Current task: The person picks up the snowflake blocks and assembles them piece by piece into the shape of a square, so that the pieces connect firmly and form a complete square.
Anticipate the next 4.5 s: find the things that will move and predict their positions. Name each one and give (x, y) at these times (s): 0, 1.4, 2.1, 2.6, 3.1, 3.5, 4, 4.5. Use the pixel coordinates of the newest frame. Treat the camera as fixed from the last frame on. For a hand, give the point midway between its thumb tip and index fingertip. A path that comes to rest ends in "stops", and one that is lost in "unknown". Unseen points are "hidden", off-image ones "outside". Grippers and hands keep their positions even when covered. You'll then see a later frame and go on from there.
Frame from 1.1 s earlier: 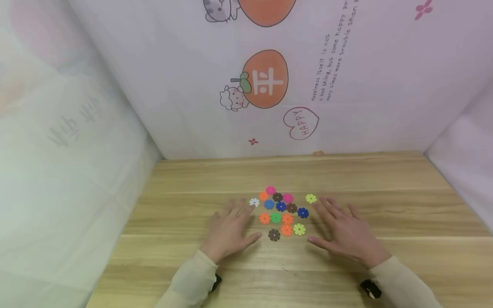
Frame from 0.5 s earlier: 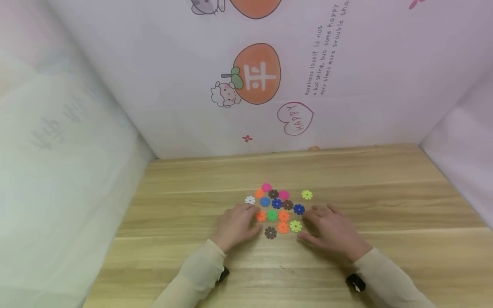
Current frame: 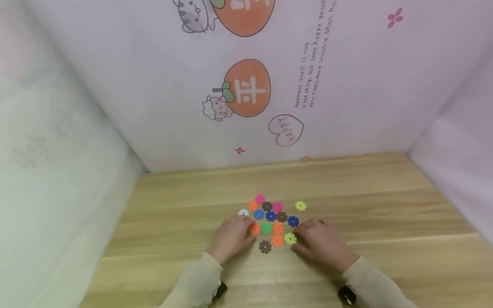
orange snowflake block: (255, 229) (252, 228) (246, 225) (246, 222) (251, 222) (256, 224) (258, 226) (259, 228)
yellow snowflake block: (290, 239) (287, 236) (285, 230) (285, 222) (281, 222) (276, 222) (271, 223) (270, 226)
left hand: (260, 230) (259, 229) (255, 229) (252, 223) (256, 222) (261, 223) (263, 225) (264, 227)
right hand: (297, 240) (292, 237) (290, 234) (291, 226) (287, 225) (282, 226) (277, 227) (275, 228)

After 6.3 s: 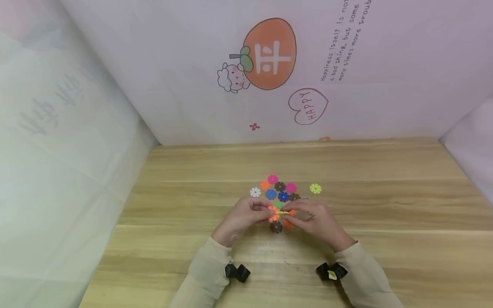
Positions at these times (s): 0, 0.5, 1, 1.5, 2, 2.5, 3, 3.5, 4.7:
orange snowflake block: (288, 224) (288, 224) (288, 224) (288, 224) (288, 224) (289, 223) (295, 221) (292, 215) (291, 218)
right hand: (288, 216) (294, 221) (292, 224) (291, 225) (292, 227) (292, 225) (296, 223) (296, 217) (296, 217)

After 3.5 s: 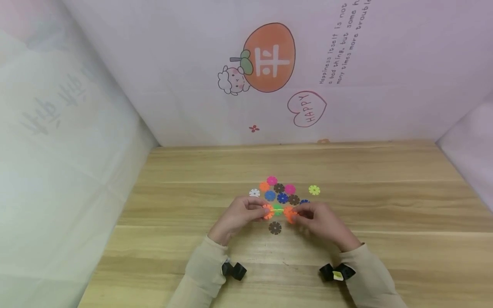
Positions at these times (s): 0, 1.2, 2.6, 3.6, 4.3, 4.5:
orange snowflake block: (268, 211) (271, 216) (271, 217) (262, 233) (255, 233) (256, 232)
yellow snowflake block: (277, 210) (281, 217) (281, 218) (273, 229) (263, 225) (263, 223)
orange snowflake block: (291, 216) (290, 218) (290, 217) (282, 226) (272, 219) (271, 217)
left hand: (274, 210) (278, 216) (277, 217) (284, 221) (277, 216) (275, 213)
right hand: (295, 218) (295, 218) (294, 216) (286, 223) (285, 220) (282, 224)

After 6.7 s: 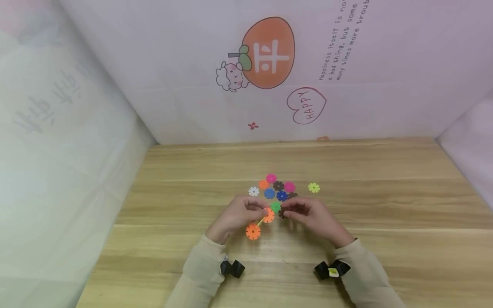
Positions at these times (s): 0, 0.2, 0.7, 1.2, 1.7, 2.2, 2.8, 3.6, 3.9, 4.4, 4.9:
orange snowflake block: (253, 231) (254, 232) (255, 235) (256, 237) (255, 238) (259, 237) (262, 239) stops
yellow snowflake block: (260, 222) (261, 224) (264, 228) (266, 230) (264, 231) (266, 229) stops
orange snowflake block: (268, 216) (270, 218) (272, 222) stops
left hand: (274, 212) (275, 214) (278, 219) stops

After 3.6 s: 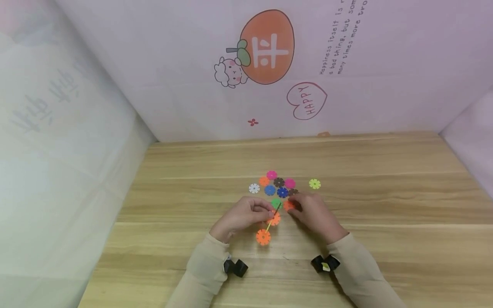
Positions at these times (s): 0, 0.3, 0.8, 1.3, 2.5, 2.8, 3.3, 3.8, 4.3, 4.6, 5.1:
orange snowflake block: (263, 237) (264, 237) (263, 237) (264, 239) (260, 237) (260, 239) (261, 243) (258, 247) (258, 260) stops
yellow snowflake block: (268, 228) (268, 228) (268, 227) (269, 228) (268, 229) (268, 231) (269, 235) (265, 239) (263, 251) stops
orange snowflake block: (274, 219) (274, 219) (274, 219) (274, 221) (275, 223) (276, 225) (277, 229) (273, 233) (267, 242) (264, 244) (261, 243)
brown snowflake block: (277, 210) (278, 210) (277, 209) (278, 210) (282, 215) (282, 217) (283, 221) (278, 225) (271, 234) (267, 235) (262, 232)
orange snowflake block: (288, 205) (289, 206) (291, 206) (292, 204) (291, 206) (290, 209) (289, 212) (286, 216) (276, 224) (271, 225) (264, 224)
left hand: (278, 215) (278, 215) (278, 215) (279, 216) (281, 219) (282, 221) (283, 224) (280, 225) (279, 224) (274, 226) (268, 225)
right hand: (293, 207) (293, 207) (293, 208) (295, 204) (295, 205) (293, 209) (292, 212) (288, 215) (278, 221) (275, 221) (289, 211)

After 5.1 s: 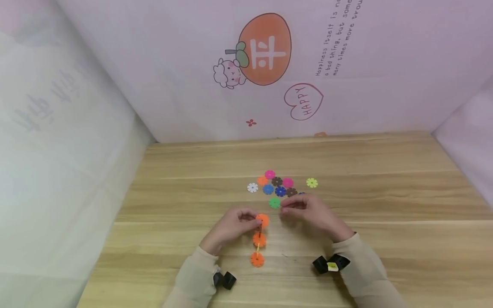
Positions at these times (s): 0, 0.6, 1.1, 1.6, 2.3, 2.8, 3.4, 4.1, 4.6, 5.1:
dark blue snowflake block: (302, 194) (302, 194) (303, 196) (303, 199) (292, 201) (281, 209) (273, 216) (270, 217) stops
right hand: (287, 209) (314, 195) (308, 196) (309, 198) (299, 201) (287, 209) (280, 214) (275, 216) stops

